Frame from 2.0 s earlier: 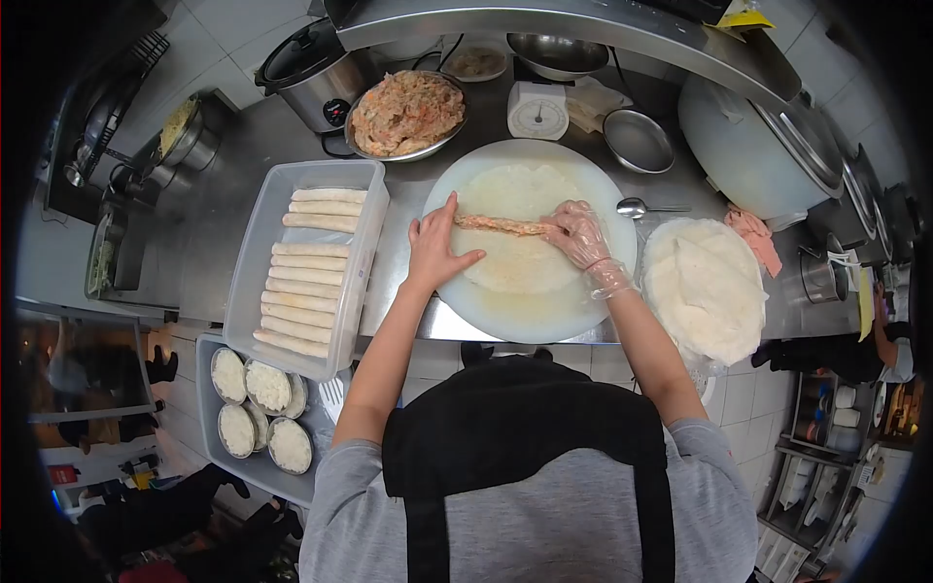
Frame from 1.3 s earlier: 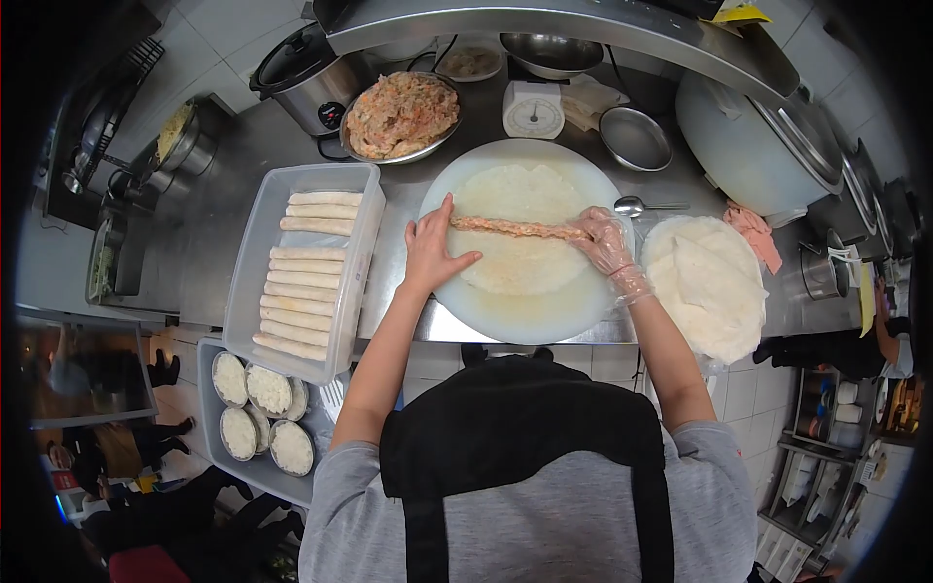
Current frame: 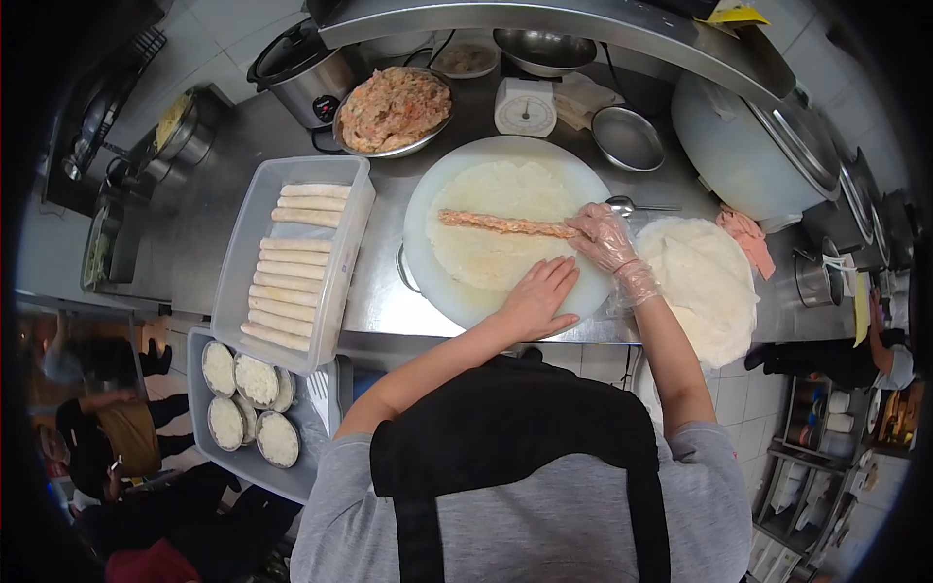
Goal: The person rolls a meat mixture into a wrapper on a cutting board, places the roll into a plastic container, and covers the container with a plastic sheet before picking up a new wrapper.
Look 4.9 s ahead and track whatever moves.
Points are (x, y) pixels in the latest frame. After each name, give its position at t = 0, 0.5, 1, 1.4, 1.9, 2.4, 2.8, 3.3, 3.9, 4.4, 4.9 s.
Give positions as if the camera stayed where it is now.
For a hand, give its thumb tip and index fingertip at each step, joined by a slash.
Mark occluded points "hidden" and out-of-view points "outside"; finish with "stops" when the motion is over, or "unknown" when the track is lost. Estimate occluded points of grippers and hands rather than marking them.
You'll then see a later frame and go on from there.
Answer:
spring roll wrapper with meat filling: (506, 226) (495, 224) (502, 226) (496, 223) (499, 221) (517, 205) (500, 201) (502, 220) (492, 224) (486, 229) (502, 227)
left hand: (575, 317)/(575, 269) (574, 329)/(571, 277) (577, 320)/(578, 270) (529, 312)/(546, 287) (507, 246)/(503, 242) (495, 207)/(499, 190) (490, 221)/(496, 193) (497, 235)/(495, 220) (473, 241)/(465, 223) (461, 249)/(456, 234) (480, 245)/(473, 228)
right hand: (573, 245)/(570, 221) (488, 231)/(490, 221) (452, 227)/(456, 216) (508, 186)/(525, 161) (542, 262)/(548, 237) (558, 188)/(564, 182) (507, 215)/(505, 203) (507, 190)/(512, 187) (478, 191)/(496, 190) (465, 193)/(474, 189) (510, 194)/(516, 198)

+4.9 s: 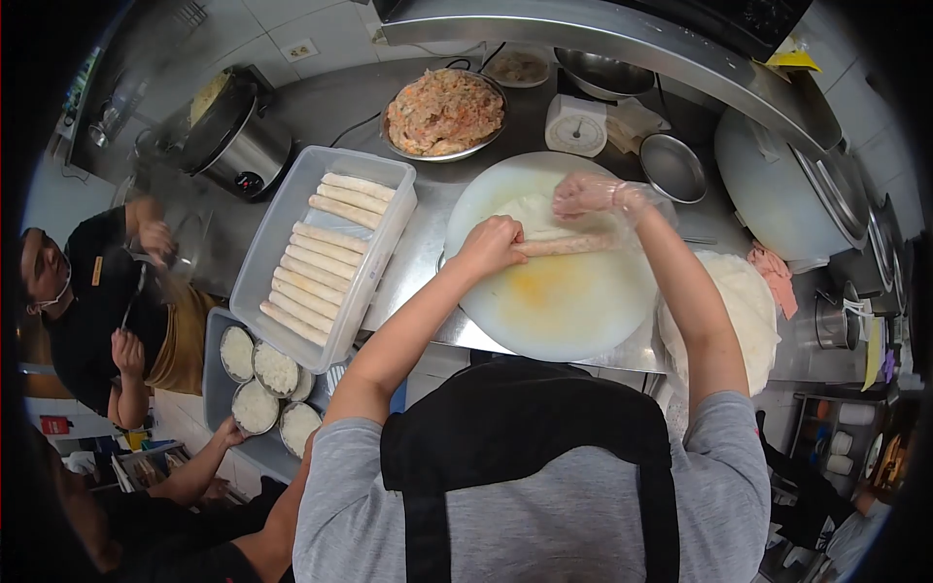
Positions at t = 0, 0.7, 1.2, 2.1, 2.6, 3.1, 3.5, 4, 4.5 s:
left hand: (521, 261)/(515, 243) (574, 259)/(565, 241) (592, 259)/(584, 240) (611, 262)/(608, 244) (621, 267)/(615, 242) (587, 264)/(581, 244) (534, 265)/(533, 245) (516, 266)/(509, 250) (536, 267)/(525, 251)
right hand: (557, 213)/(561, 217) (575, 216)/(582, 216) (568, 207)/(579, 213) (632, 215)/(615, 205) (633, 215)/(618, 206) (607, 233)/(598, 235) (599, 256)/(595, 245) (567, 260)/(569, 249) (539, 261)/(552, 250)

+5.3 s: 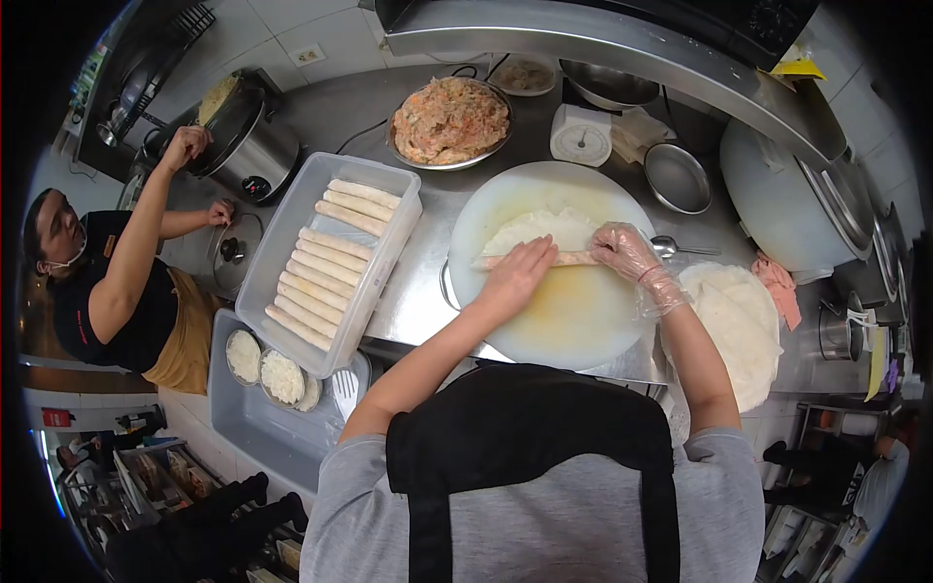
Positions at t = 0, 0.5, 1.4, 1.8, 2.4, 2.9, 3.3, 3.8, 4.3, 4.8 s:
spring roll wrapper with meat filling: (550, 257) (546, 253) (549, 243) (531, 269) (545, 271) (538, 270) (535, 269) (533, 269) (532, 269) (539, 270)
left hand: (538, 276)/(554, 246) (548, 286)/(557, 244) (531, 254)/(537, 240) (559, 317)/(559, 270) (568, 316)/(564, 266) (557, 311)/(536, 266) (557, 312)/(537, 266) unknown
right hand: (596, 254)/(599, 251) (588, 258)/(584, 249) (580, 246)/(579, 239) (575, 278)/(571, 268) (668, 183)/(676, 168) (559, 249)/(574, 234) (545, 251)/(556, 229) (675, 188)/(688, 173) (522, 251)/(538, 231) (582, 263)/(595, 242)

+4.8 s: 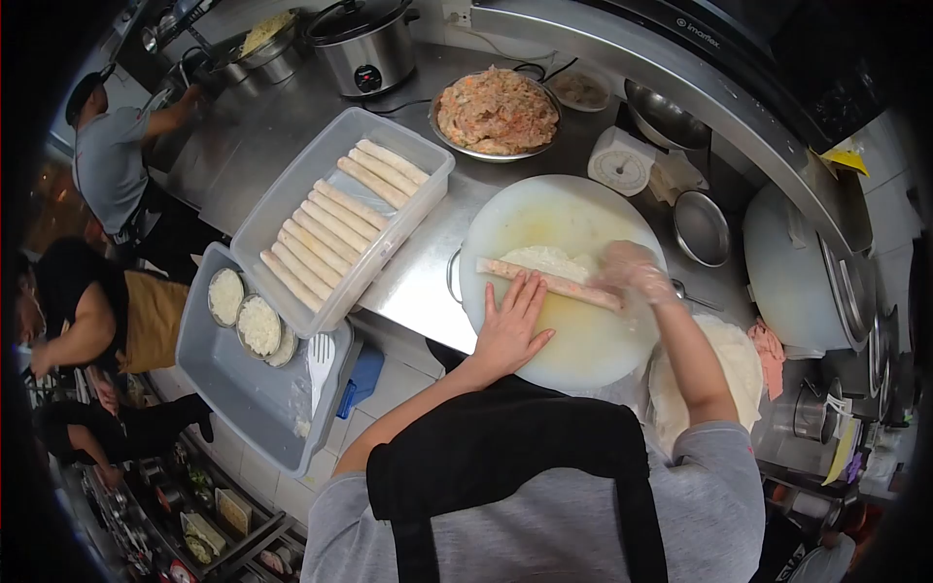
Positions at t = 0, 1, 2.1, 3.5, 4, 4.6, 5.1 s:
spring roll wrapper with meat filling: (551, 283) (540, 279) (557, 285) (554, 280) (558, 266) (564, 250) (543, 294)
left hand: (550, 332)/(542, 281) (549, 332)/(543, 284) (550, 330)/(544, 282) (547, 321)/(554, 277) (535, 277)/(547, 258) (540, 247)/(556, 238) (545, 355)/(568, 307)
right hand: (592, 286)/(609, 269) (533, 267)/(551, 249) (686, 228)/(705, 222) (599, 279)/(607, 268) (582, 277)/(581, 271) (581, 252)/(578, 247) (589, 294)/(591, 278)

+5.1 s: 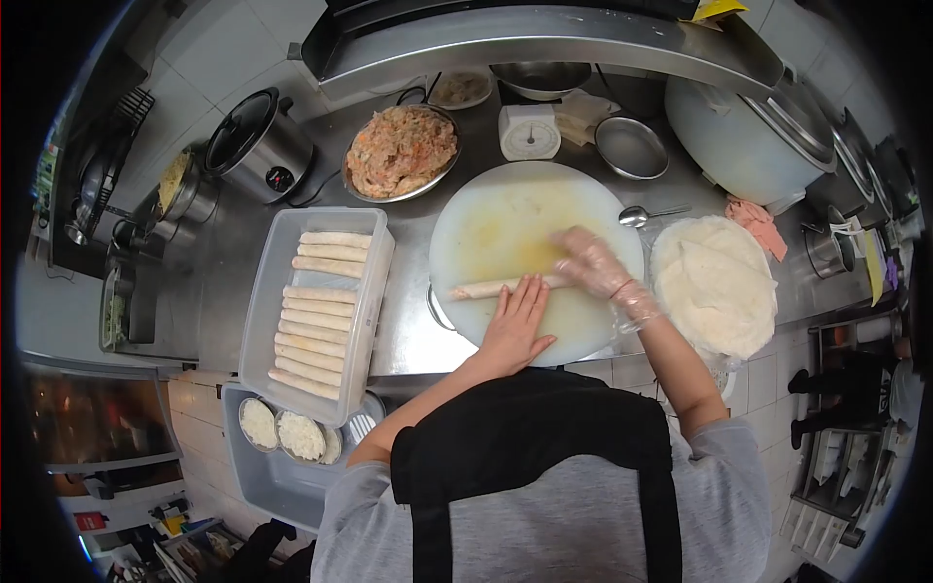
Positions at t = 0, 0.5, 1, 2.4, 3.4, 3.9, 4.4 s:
spring roll wrapper with meat filling: (518, 286) (518, 220) (568, 211) (556, 252) (558, 230) (552, 252) (547, 259)
left hand: (549, 336)/(544, 285) (573, 238)/(560, 210) (604, 212)/(592, 212) (604, 235)/(603, 237) (605, 227)/(588, 226) (603, 229)/(589, 239) (604, 225)/(590, 239)
right hand: (557, 264)/(552, 249) (664, 294)/(671, 275) (611, 242)/(613, 195) (604, 254)/(580, 215) (589, 280)/(583, 223) (619, 252)/(591, 212) (594, 257)/(579, 210)

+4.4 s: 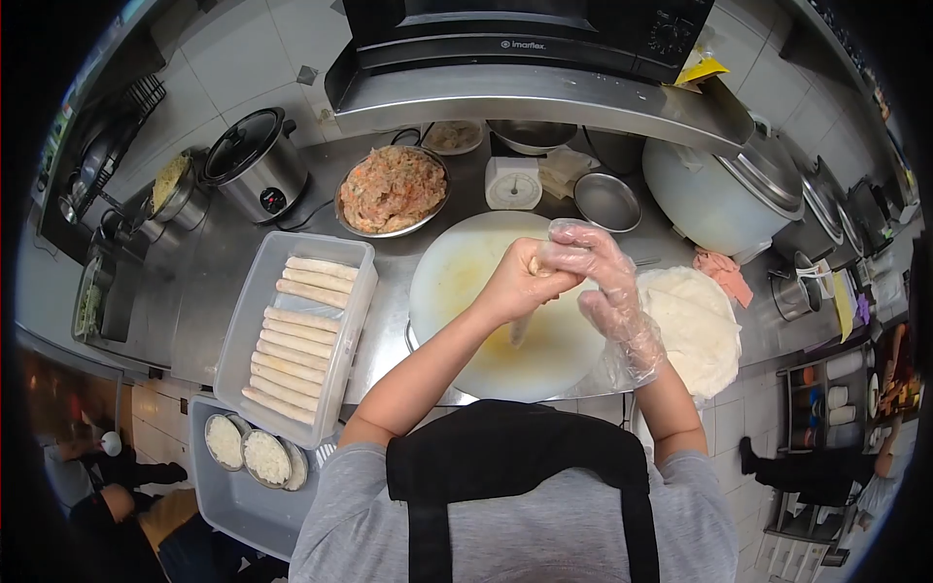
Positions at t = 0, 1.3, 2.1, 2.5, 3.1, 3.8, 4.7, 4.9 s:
spring roll wrapper with meat filling: (526, 299) (511, 271) (522, 291) hidden hidden (480, 275) (492, 322) (514, 325)
left hand: (578, 271)/(565, 283) (374, 207)/(445, 179) (552, 276)/(547, 281) (568, 290)/(598, 227) (628, 371)/(676, 306) (511, 270)/(508, 262) (532, 298)/(532, 298) (555, 294)/(560, 280)
right hand: (569, 297)/(558, 256) (574, 303)/(549, 293) (531, 267)/(526, 240) (551, 280)/(544, 264) (542, 280)/(539, 259) (514, 307)/(501, 291) (519, 311)/(507, 281) (526, 305)/(529, 273)

